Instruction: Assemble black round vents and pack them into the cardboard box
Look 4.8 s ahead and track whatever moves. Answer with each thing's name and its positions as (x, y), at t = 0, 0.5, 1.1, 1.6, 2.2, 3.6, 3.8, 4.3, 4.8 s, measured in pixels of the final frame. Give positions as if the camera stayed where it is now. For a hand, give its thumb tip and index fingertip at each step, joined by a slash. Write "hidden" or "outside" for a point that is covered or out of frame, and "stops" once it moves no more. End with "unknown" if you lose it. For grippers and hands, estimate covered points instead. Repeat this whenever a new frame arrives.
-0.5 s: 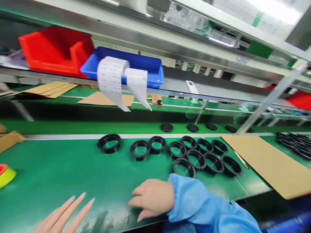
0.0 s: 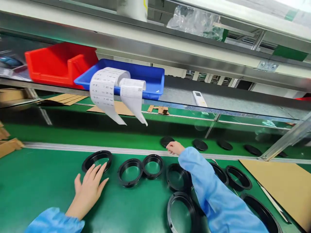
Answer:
black round louvered vent cover: (167, 141) (162, 137) outside outside outside outside outside outside outside
black plastic vent ring: (97, 162) (97, 162) (97, 162) (97, 162) (97, 162) (97, 162) (95, 170) outside outside
left hand: (104, 177)/(105, 163) (106, 209)/(108, 191) outside/(106, 201) outside/(97, 224) outside/(107, 218) (93, 172)/(82, 170) (89, 171)/(87, 168) outside outside

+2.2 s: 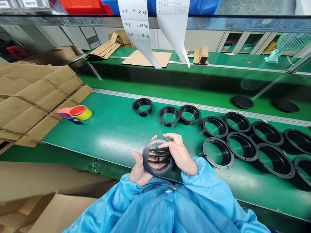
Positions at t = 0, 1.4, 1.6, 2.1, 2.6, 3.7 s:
black round louvered vent cover: (158, 157) (161, 146) (160, 149) (143, 149) (134, 152) hidden
black plastic vent ring: (142, 106) (142, 106) (139, 110) (135, 153) (130, 156) hidden
left hand: (136, 149)/(156, 138) (138, 110)/(130, 108) (135, 110)/(133, 107) (136, 147)/(138, 143) (125, 148)/(133, 147) unknown
right hand: (170, 145)/(159, 148) (159, 160)/(162, 131) (160, 161)/(162, 133) (144, 163)/(144, 134) (130, 165)/(136, 135) unknown

